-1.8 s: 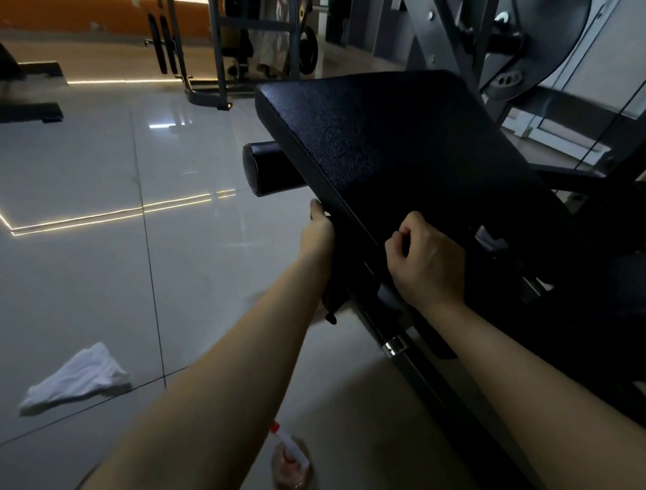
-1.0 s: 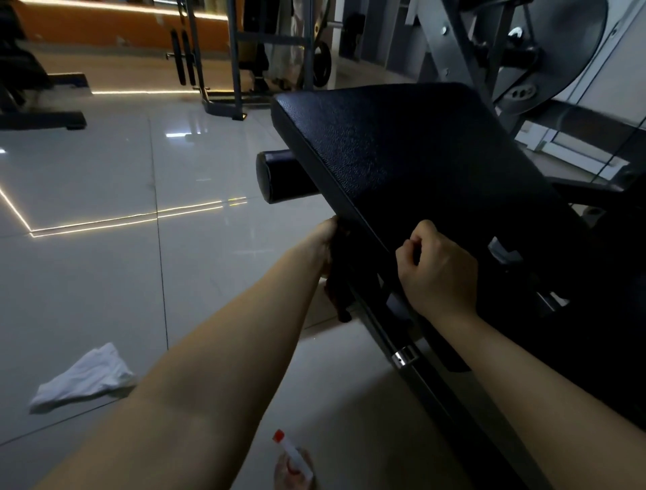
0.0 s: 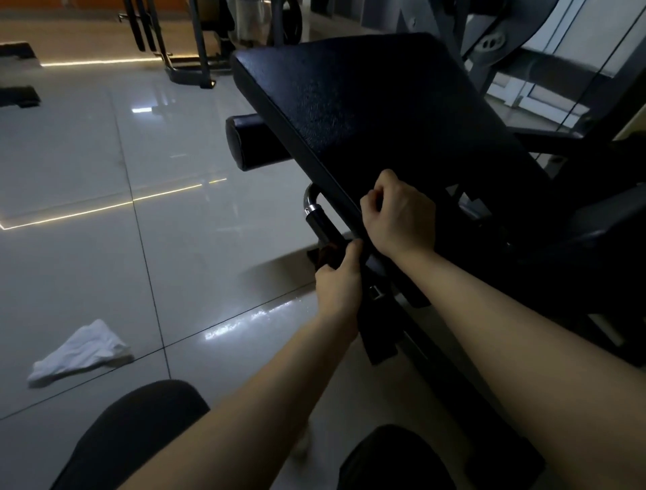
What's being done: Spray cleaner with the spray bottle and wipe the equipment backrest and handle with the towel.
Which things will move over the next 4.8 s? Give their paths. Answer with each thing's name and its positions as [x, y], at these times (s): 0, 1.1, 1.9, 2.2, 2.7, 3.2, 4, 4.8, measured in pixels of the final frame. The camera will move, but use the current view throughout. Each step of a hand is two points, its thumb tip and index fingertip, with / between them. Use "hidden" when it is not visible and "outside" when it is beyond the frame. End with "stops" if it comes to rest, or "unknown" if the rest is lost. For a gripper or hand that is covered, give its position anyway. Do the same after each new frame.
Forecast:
dark brown towel: [371, 318] [343, 287] [387, 330] [387, 313] [384, 312] [285, 273] [317, 243] [315, 245]
left hand: [365, 246]/[368, 261] [377, 334]/[381, 312] [368, 265]/[348, 249] [347, 243]/[362, 253] [343, 251]/[357, 258] [320, 206]/[295, 211] [317, 188]/[324, 192] [320, 182]/[330, 186]

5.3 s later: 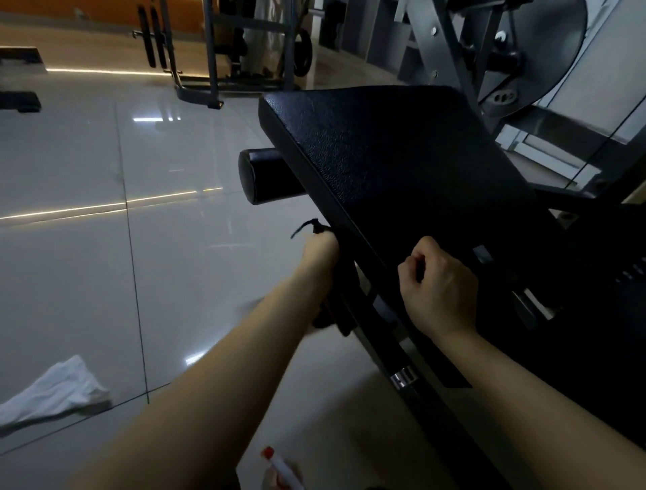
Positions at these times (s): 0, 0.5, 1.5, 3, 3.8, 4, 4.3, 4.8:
dark brown towel: [336, 293] [343, 283] [335, 440] [262, 469] outside outside [199, 489] outside
clear spray bottle with red and white trigger head: [283, 474] [283, 474] [283, 474] [283, 474] [269, 478] [275, 437] [386, 119] outside
left hand: [334, 238]/[344, 242] [332, 241]/[343, 245] [361, 341]/[351, 316] [297, 373]/[286, 408] [282, 432]/[274, 427] [303, 385]/[269, 403] [329, 250]/[287, 325] outside
right hand: [410, 260]/[414, 268] [410, 259]/[416, 268] [407, 256]/[415, 265] [315, 469]/[317, 448] [281, 426]/[283, 459] [284, 423]/[272, 428] [329, 295]/[350, 325] outside

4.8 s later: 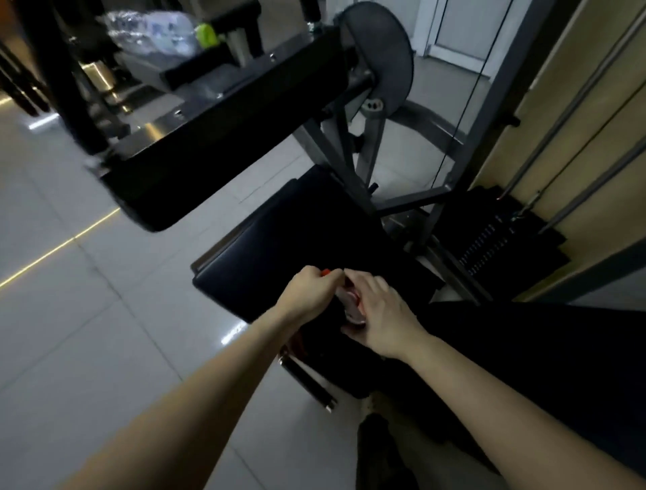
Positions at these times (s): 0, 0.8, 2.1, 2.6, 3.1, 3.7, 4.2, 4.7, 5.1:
dark brown towel: [302, 341] [369, 224] [366, 223] [365, 221] [363, 221] [364, 219] [366, 217] [359, 228] [378, 254]
clear spray bottle with red and white trigger head: [351, 303] [445, 265] [485, 294] [493, 278] [442, 247] [442, 279] [433, 271] [425, 293] [428, 295]
left hand: [344, 276]/[334, 301] [370, 228]/[369, 223] [371, 245]/[367, 231] [370, 244]/[368, 230] [369, 245]/[367, 230] [370, 245]/[367, 230] [372, 243]/[369, 230] [363, 254]/[369, 237] [376, 259]/[375, 248]
right hand: [342, 328]/[347, 268] [425, 243]/[417, 240] [456, 276]/[462, 274] [463, 267]/[452, 263] [414, 236]/[404, 233] [426, 260]/[420, 256] [427, 236]/[437, 233] [414, 289]/[435, 257] [429, 282]/[441, 267]

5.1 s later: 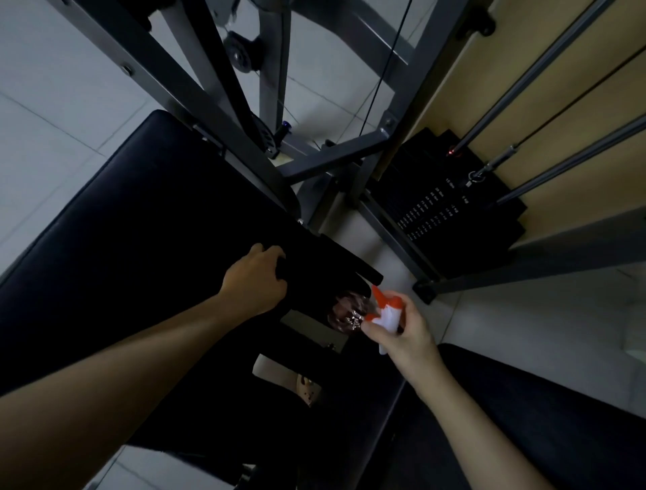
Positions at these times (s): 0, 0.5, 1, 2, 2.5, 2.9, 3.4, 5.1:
dark brown towel: [287, 267] [339, 206] [374, 205] [295, 223] [291, 227] [292, 223] [297, 227] [301, 230]
left hand: [283, 279]/[281, 257] [333, 233]/[345, 189] [293, 188]/[305, 183] [271, 204]/[266, 202] stops
right hand: [363, 325]/[379, 295] [343, 224]/[349, 205] [379, 171]/[373, 185] [287, 221]/[279, 219] [294, 226]/[282, 226] [285, 228]/[279, 229] [272, 213]/[278, 226] [300, 221]/[301, 236]

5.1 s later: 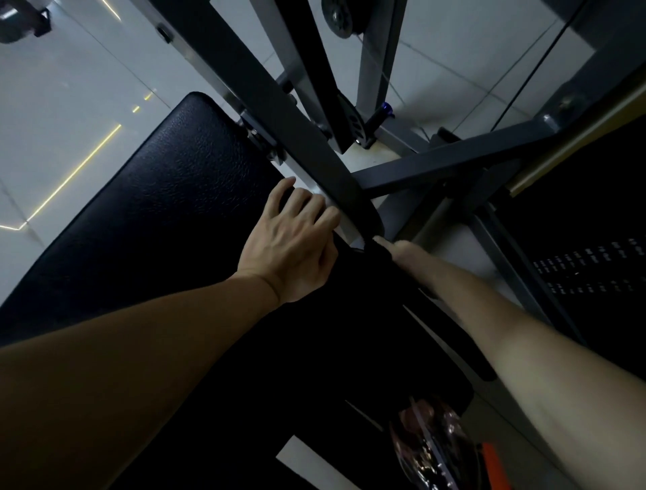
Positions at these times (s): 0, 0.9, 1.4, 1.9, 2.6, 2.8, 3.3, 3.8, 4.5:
dark brown towel: [380, 263] [392, 273] [366, 248] [366, 251] [365, 257] [353, 246] [391, 270] [411, 288] [415, 291]
right hand: [379, 250]/[378, 270] [386, 254]/[380, 276] [355, 248]/[354, 257] [360, 259]/[359, 262] [339, 235]/[342, 248] [340, 240]/[355, 256] [381, 277]/[370, 260] [405, 296]/[391, 281] [407, 301]/[399, 286]

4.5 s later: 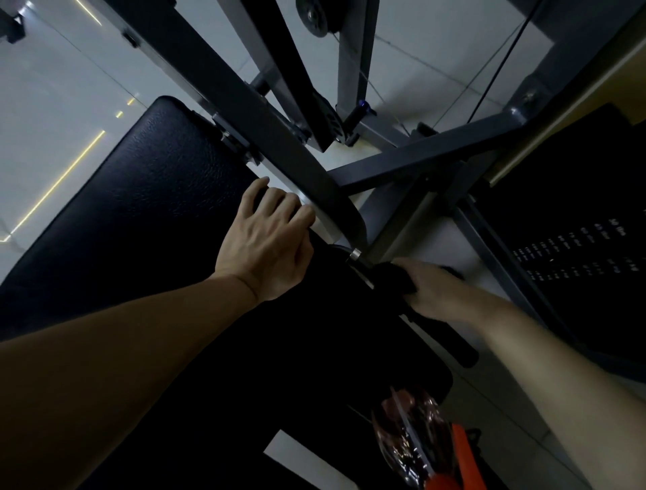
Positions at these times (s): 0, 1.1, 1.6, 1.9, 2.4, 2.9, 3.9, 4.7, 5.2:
dark brown towel: [394, 284] [384, 279] [417, 309] [391, 290] [455, 330] [433, 338] [428, 327] [461, 363] [453, 350]
left hand: [302, 232]/[297, 227] [302, 232]/[297, 225] [303, 234]/[298, 226] [302, 233]/[296, 225] [303, 240]/[293, 230] [353, 272]/[338, 261] stops
right hand: [387, 295]/[378, 280] [363, 271]/[374, 285] [426, 318]/[419, 306] [378, 289]/[377, 293] [422, 288]/[428, 311] [446, 325]/[443, 323] [414, 289]/[413, 317] [452, 343]/[438, 347] [449, 320]/[437, 327]

